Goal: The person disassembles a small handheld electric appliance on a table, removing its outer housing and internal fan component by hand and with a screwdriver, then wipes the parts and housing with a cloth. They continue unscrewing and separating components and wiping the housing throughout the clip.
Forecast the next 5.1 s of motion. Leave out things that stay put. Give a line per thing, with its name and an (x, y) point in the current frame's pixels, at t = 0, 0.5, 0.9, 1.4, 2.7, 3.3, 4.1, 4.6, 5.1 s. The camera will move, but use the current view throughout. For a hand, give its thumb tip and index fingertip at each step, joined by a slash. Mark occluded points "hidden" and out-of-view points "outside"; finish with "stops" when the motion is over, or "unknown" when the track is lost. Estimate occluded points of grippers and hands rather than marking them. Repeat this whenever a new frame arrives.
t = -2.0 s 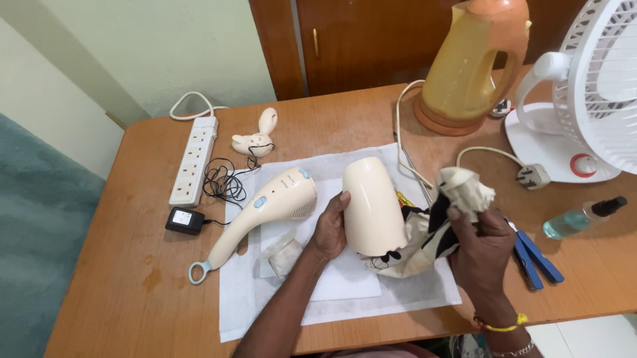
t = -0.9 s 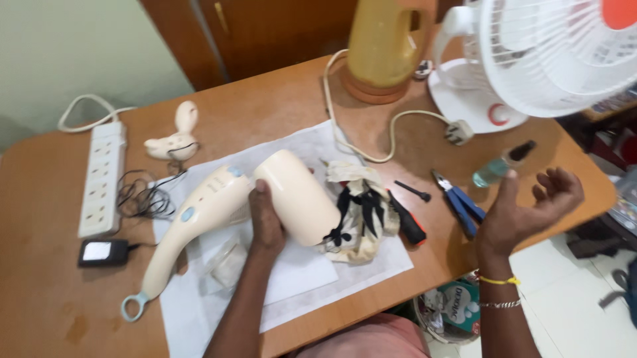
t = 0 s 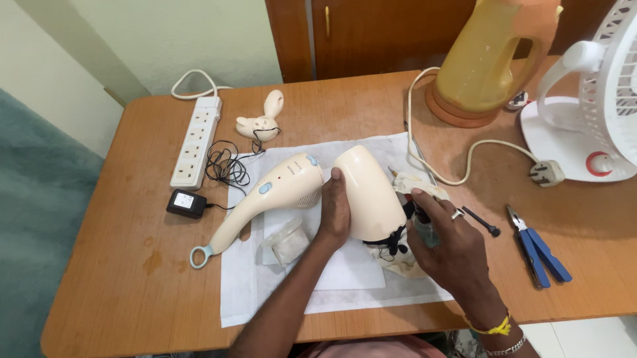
cream plastic vacuum nose housing: (368, 194) (368, 195) (366, 193) (368, 194) (366, 170) (371, 188) (373, 193) (350, 176) (356, 184)
cream and black cloth: (406, 224) (406, 224) (406, 224) (406, 224) (367, 210) (384, 196) (362, 169) (376, 205) (448, 223)
small spray bottle of blue liquid: (425, 227) (456, 229) (593, 222) (590, 219) (596, 217) stops
left hand: (333, 170)/(363, 173) (334, 172)/(365, 175) (325, 168)/(366, 162) (325, 169)/(365, 164) (348, 187)/(362, 188) (347, 185)/(372, 171) (359, 188)/(366, 178) (321, 164)/(360, 158) (311, 158)/(352, 149)
right hand: (409, 225)/(418, 189) (433, 224)/(458, 207) (599, 214)/(605, 214) (580, 214)/(597, 209) (359, 270)/(359, 229) (400, 179)/(394, 171) (373, 200)/(373, 162) (406, 230)/(400, 199) (493, 207)/(478, 185)

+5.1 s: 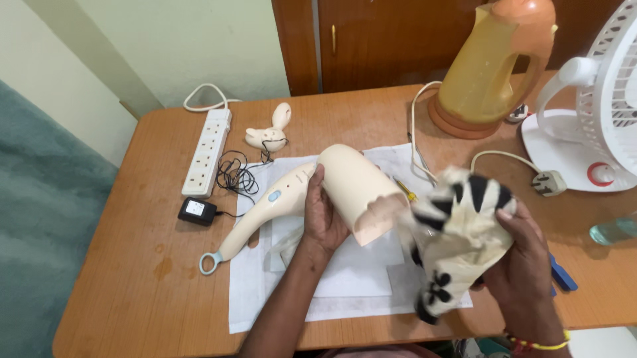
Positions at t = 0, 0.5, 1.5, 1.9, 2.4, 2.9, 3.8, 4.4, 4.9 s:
cream plastic vacuum nose housing: (360, 192) (373, 192) (395, 193) (396, 199) (383, 184) (396, 195) (388, 197) (387, 196) (394, 185)
cream and black cloth: (456, 234) (391, 249) (411, 248) (425, 228) (412, 241) (399, 257) (400, 264) (421, 208) (434, 245)
left hand: (315, 165)/(357, 157) (335, 173)/(378, 165) (379, 172)/(390, 182) (382, 178)/(392, 190) (356, 171)/(386, 168) (372, 180)/(392, 188) (355, 175)/(398, 178) (355, 169)/(398, 175) (357, 161)/(390, 163)
right hand: (502, 217)/(487, 194) (377, 237)/(368, 213) (401, 227)/(394, 214) (426, 259)/(427, 253) (415, 245)/(416, 234) (398, 228)/(391, 215) (430, 233)/(425, 214) (434, 230)/(422, 221) (478, 241)/(466, 235)

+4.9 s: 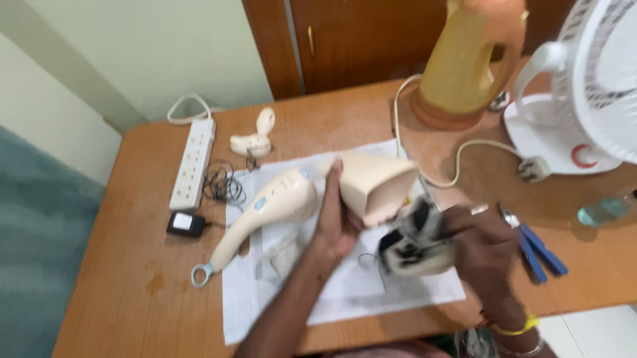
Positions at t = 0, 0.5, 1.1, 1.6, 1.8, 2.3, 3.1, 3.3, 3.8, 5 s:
cream plastic vacuum nose housing: (374, 185) (392, 114) (358, 143) stops
cream and black cloth: (418, 242) (408, 275) (403, 264) (393, 253) (395, 259) (401, 259) (421, 253) stops
white vacuum filter with clear frame: (285, 256) hidden hidden (289, 251) (290, 252) (291, 252) (374, 210) (406, 219) outside outside
small black brush: (473, 219) (473, 219) (473, 219) (473, 219) (473, 219) (473, 219) (473, 219) (468, 213) outside outside
left hand: (335, 164)/(370, 163) (385, 150)/(363, 100) (399, 157)/(376, 99) (276, 259)/(270, 241) (272, 258)/(273, 245) (278, 261)/(278, 238) (371, 234)/(369, 203) (398, 234)/(397, 207) outside outside
right hand: (462, 234)/(448, 230) (408, 239)/(397, 232) (389, 235)/(385, 220) (384, 235)/(387, 210) (391, 240)/(392, 220) (398, 245)/(396, 223) (532, 244)/(531, 233) (489, 223)/(488, 210) outside outside/(597, 357)

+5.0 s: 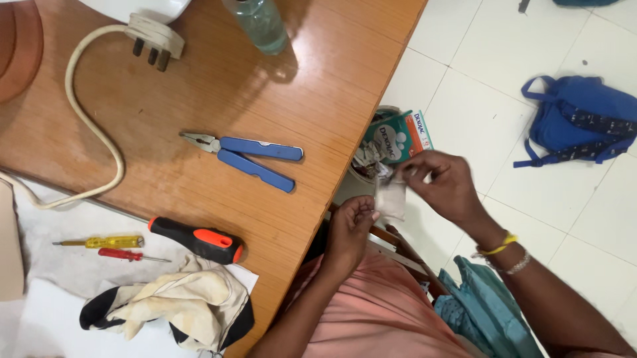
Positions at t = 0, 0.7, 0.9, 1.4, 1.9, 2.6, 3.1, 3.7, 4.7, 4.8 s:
white vacuum filter with clear frame: (390, 199) (371, 187) (368, 189) (369, 188) (372, 193) (358, 193) (357, 194) (370, 198) (365, 198) (361, 195)
small black brush: (400, 173) (396, 184) (398, 172) (388, 202) (412, 171) (383, 203) (398, 171) (405, 168) (411, 157) (404, 177)
left hand: (383, 204)/(382, 193) (361, 188)/(360, 188) (358, 189)/(360, 190) (346, 189)/(359, 184) (346, 184)/(365, 181) (344, 198)/(342, 187) (339, 203)/(336, 193) (344, 200)/(349, 186) (341, 197)/(347, 191) (338, 193)/(343, 186)
right hand: (397, 172)/(398, 167) (401, 185)/(400, 181) (397, 183)/(396, 177) (400, 199)/(398, 191) (411, 168)/(413, 161) (395, 205)/(396, 201) (399, 187)/(400, 185) (411, 173)/(409, 170) (417, 169)/(419, 164) (414, 181)/(417, 177)

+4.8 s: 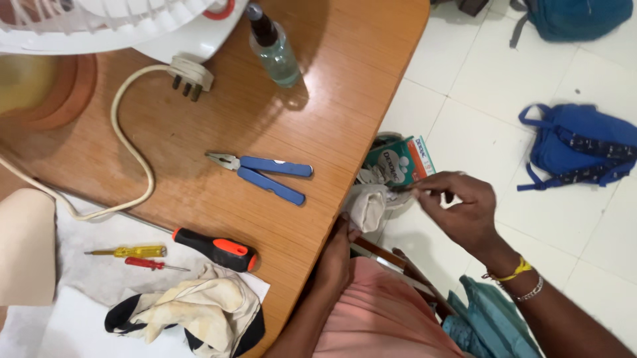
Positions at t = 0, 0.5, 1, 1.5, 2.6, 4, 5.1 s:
white vacuum filter with clear frame: (366, 208) (368, 208) (366, 208) (369, 215) (387, 225) (125, 310) (121, 319)
small black brush: (406, 189) (382, 205) (391, 211) (388, 210) (441, 152) (283, 119) (283, 119)
left hand: (344, 205)/(349, 200) (348, 212)/(354, 207) (353, 219)/(346, 210) (356, 218)/(362, 213) (371, 221)/(377, 220) outside outside
right hand: (415, 191)/(417, 187) (389, 211)/(389, 208) (398, 215)/(398, 209) (394, 214)/(397, 212) (446, 148)/(454, 138) (140, 318)/(124, 283) (142, 312)/(120, 296)

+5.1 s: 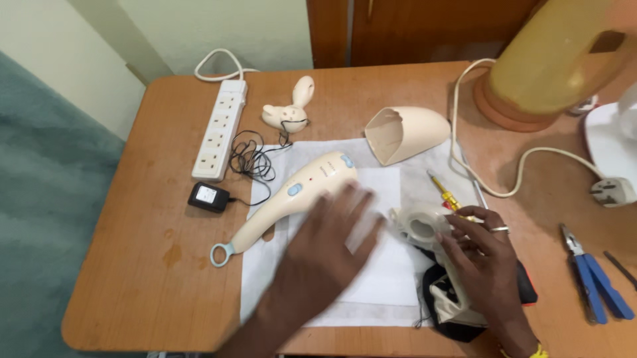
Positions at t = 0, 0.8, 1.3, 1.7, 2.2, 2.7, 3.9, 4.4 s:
cream plastic vacuum nose housing: (406, 133) (409, 133) (427, 175) (419, 182) (423, 173) (424, 190) (451, 200) (439, 212)
white vacuum filter with clear frame: (422, 226) (420, 220) (490, 202) (481, 202) (457, 216) (490, 214) (473, 210) (459, 226)
left hand: (378, 263)/(374, 234) (397, 116)/(392, 116) (407, 158)/(417, 143) (405, 185)/(413, 160) (437, 241)/(433, 207) (380, 192)/(426, 157) (451, 241)/(440, 174) (443, 248)/(436, 182)
right hand: (443, 240)/(448, 220) (445, 224)/(442, 208) (521, 223)/(524, 208) (510, 224)/(512, 212) (475, 250)/(476, 240) (514, 239)/(521, 229) (468, 264)/(463, 238) (468, 260)/(465, 209)

